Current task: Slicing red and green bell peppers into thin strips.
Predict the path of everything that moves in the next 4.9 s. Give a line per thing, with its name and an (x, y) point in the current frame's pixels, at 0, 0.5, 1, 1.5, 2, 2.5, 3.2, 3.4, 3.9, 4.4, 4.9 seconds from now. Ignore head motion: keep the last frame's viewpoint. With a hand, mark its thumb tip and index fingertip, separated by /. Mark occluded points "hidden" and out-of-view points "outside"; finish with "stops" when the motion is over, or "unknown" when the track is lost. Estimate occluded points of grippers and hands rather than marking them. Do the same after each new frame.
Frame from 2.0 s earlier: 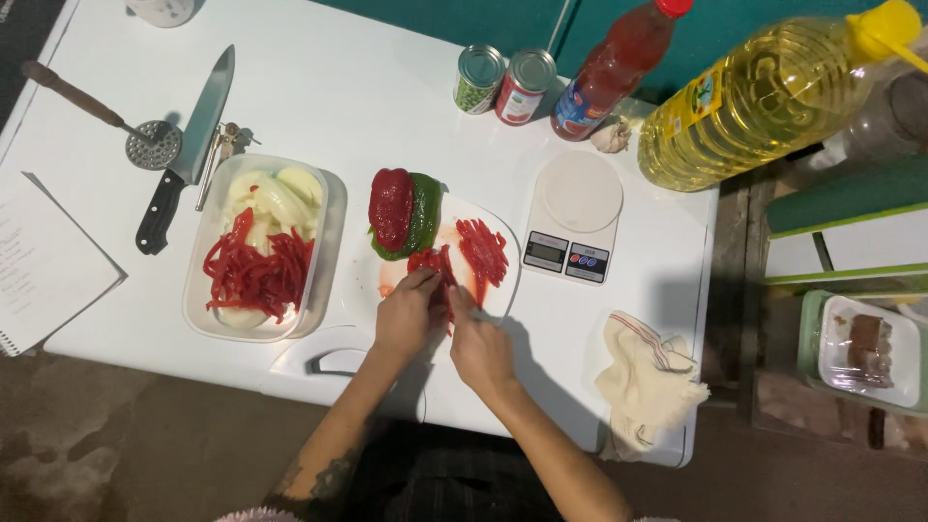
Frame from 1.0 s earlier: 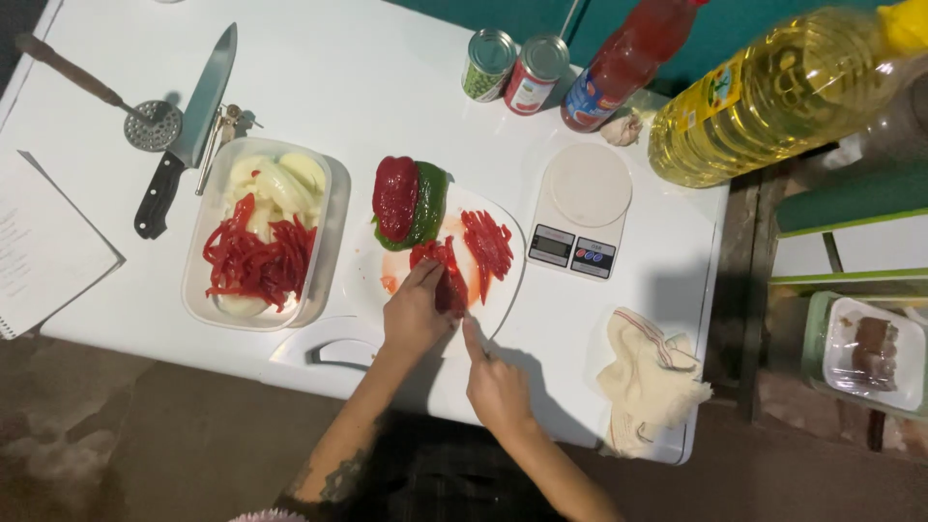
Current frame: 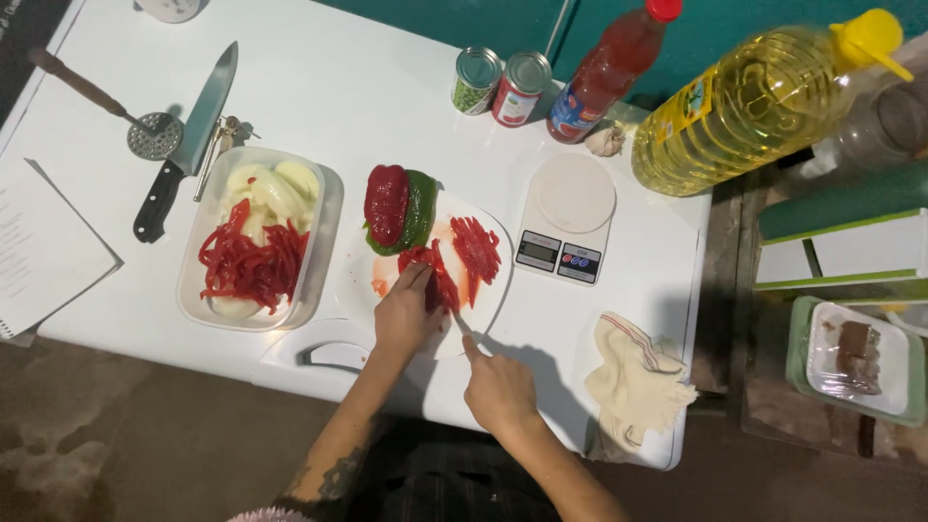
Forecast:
small black-handled knife: (461, 326) (461, 296) (453, 302) (444, 289) (466, 313) (460, 265) (448, 274) (448, 273) (452, 279) (467, 305) (440, 264)
left hand: (441, 309)/(427, 265) (439, 311)/(425, 265) (441, 310)/(424, 265) (441, 306)/(425, 265) (439, 309)/(425, 266) (442, 309)/(425, 266) (436, 288)/(432, 261) (439, 291)/(436, 259) (442, 297)/(435, 256) stops
right hand: (487, 382)/(473, 337) (477, 343)/(467, 306) (473, 352)/(463, 313) (468, 345)/(455, 301) (489, 367)/(477, 319) (476, 301)/(464, 265) (463, 322)/(457, 285) (461, 314)/(455, 280) (472, 327)/(460, 282) (489, 354)/(477, 314) (452, 311)/(445, 270)

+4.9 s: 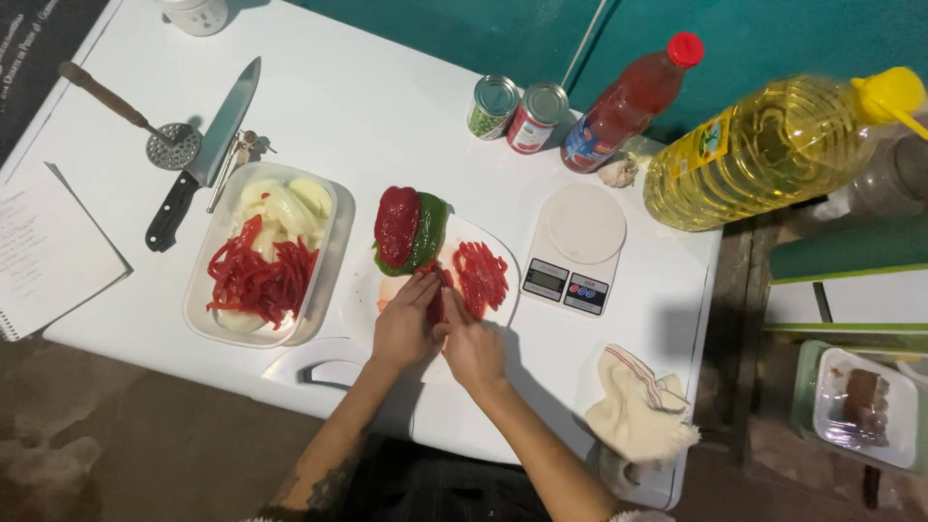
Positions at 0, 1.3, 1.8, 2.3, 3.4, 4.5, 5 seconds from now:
small black-handled knife: (447, 287) (475, 329) (459, 296) (461, 294) (453, 281) (476, 324) (451, 285)
sliced red bell pepper: (434, 290) (445, 301) (452, 292) (453, 291) (453, 290) (460, 298) (454, 291)
right hand: (457, 335)/(451, 294) (497, 367)/(485, 332) (470, 338)/(465, 301) (474, 343)/(468, 299) (456, 328)/(460, 282) (486, 371)/(480, 332) (450, 330)/(458, 288)

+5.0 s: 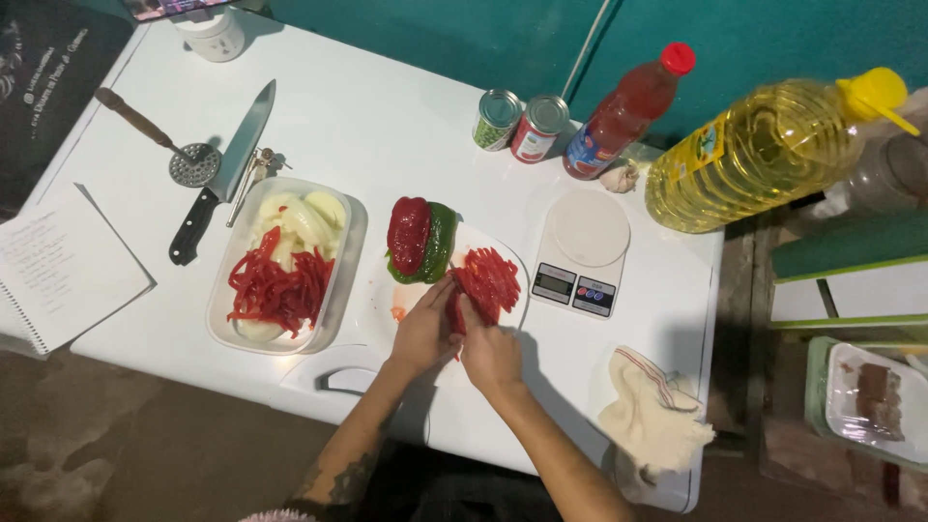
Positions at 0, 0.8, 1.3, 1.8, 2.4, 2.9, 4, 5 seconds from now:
small black-handled knife: (460, 291) (465, 310) (475, 344) (478, 358) (483, 353) (484, 360) (460, 303) (454, 296)
right hand: (459, 336)/(466, 295) (485, 366)/(476, 320) (495, 395)/(483, 344) (497, 410)/(486, 354) (508, 411)/(492, 365) (508, 407)/(490, 370) (479, 354)/(469, 310) (460, 334)/(459, 300)

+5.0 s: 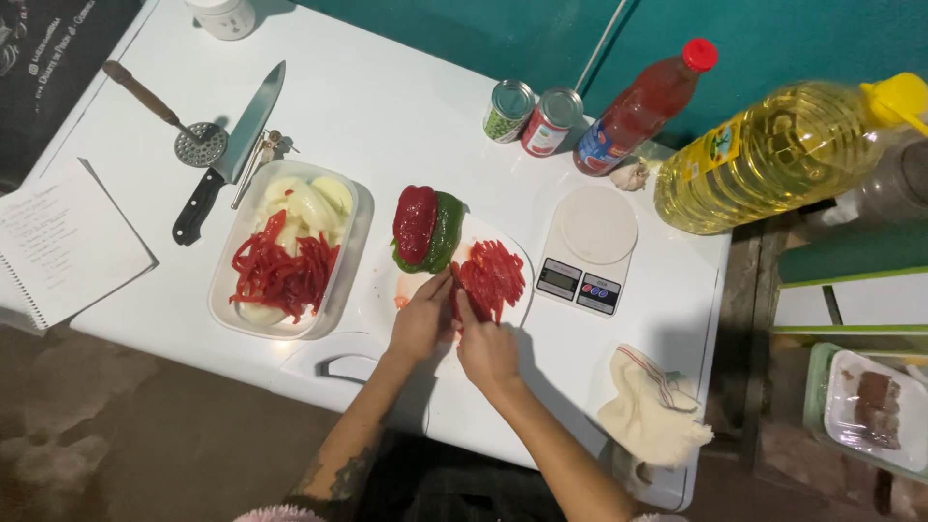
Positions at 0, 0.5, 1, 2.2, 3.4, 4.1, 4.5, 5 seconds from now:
small black-handled knife: (458, 287) (464, 310) (485, 346) (467, 324) (477, 352) (458, 315) (466, 325) (459, 316)
left hand: (450, 323)/(451, 273) (451, 324)/(451, 270) (458, 327)/(449, 272) (443, 309)/(449, 272) (450, 319)/(455, 307) (446, 318)/(447, 307) (449, 319)/(448, 304) (448, 314)/(455, 306)
right hand: (463, 325)/(463, 292) (475, 350)/(470, 311) (505, 387)/(487, 348) (483, 375)/(474, 326) (506, 408)/(489, 361) (469, 355)/(460, 314) (474, 354)/(462, 314) (481, 352)/(460, 311)

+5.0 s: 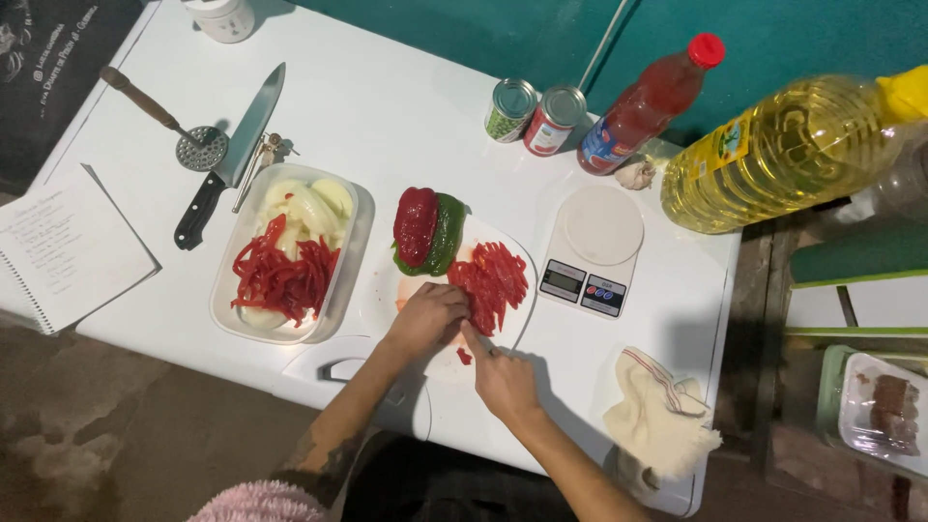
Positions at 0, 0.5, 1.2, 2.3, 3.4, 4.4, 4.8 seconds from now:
small black-handled knife: (467, 326) (478, 336) (510, 346) (469, 342) (495, 353) (551, 359) (536, 350)
sliced red bell pepper: (486, 286) (487, 288) (486, 290) (486, 290) (486, 290) (496, 303) (488, 317)
left hand: (456, 325)/(463, 316) (455, 317)/(465, 318) (455, 361)/(467, 350) (439, 334)/(444, 326) (437, 329)/(445, 327) (466, 300)/(518, 273) (473, 313)/(487, 292)
right hand: (489, 363)/(468, 322) (509, 377)/(484, 332) (525, 384)/(513, 353) (502, 367)/(475, 342) (524, 387)/(503, 360) (556, 393)/(556, 358) (544, 387)/(543, 351)

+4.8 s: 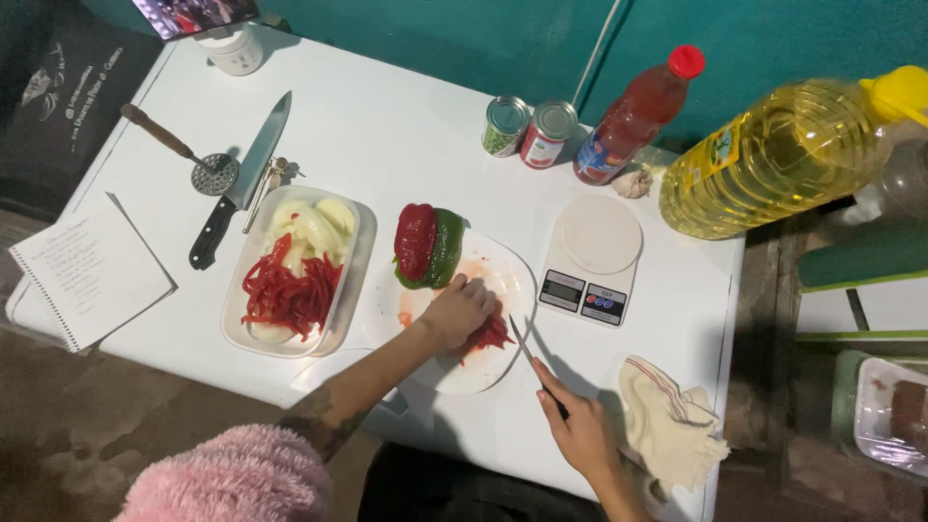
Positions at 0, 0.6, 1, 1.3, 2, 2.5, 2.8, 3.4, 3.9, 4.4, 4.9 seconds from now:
small black-handled knife: (531, 358) (516, 346) (498, 342) (490, 346) (473, 351) (412, 330) (327, 312) (428, 314) (508, 332) (492, 323) (322, 258)
sliced red bell pepper: (486, 328) (472, 314) (471, 315) (469, 312) (463, 313) (386, 286) (291, 286) (297, 293) (296, 303) (297, 291) (291, 299)
left hand: (471, 324)/(484, 303) (465, 336)/(459, 291) (471, 328)/(466, 297) (464, 336)/(452, 299) (458, 333)/(447, 300) (391, 308)/(370, 273) (294, 307)/(263, 267) (300, 309)/(295, 278) (395, 324)/(399, 310) (305, 308)/(300, 289) (268, 294)/(270, 290)
right hand: (539, 395)/(538, 359) (519, 377)/(518, 343) (504, 373)/(500, 341) (506, 369)/(501, 339) (480, 365)/(470, 341) (426, 346)/(410, 316) (348, 331)/(330, 307) (441, 337)/(430, 306) (513, 353)/(508, 324) (497, 347)/(498, 320) (312, 291)/(312, 272)

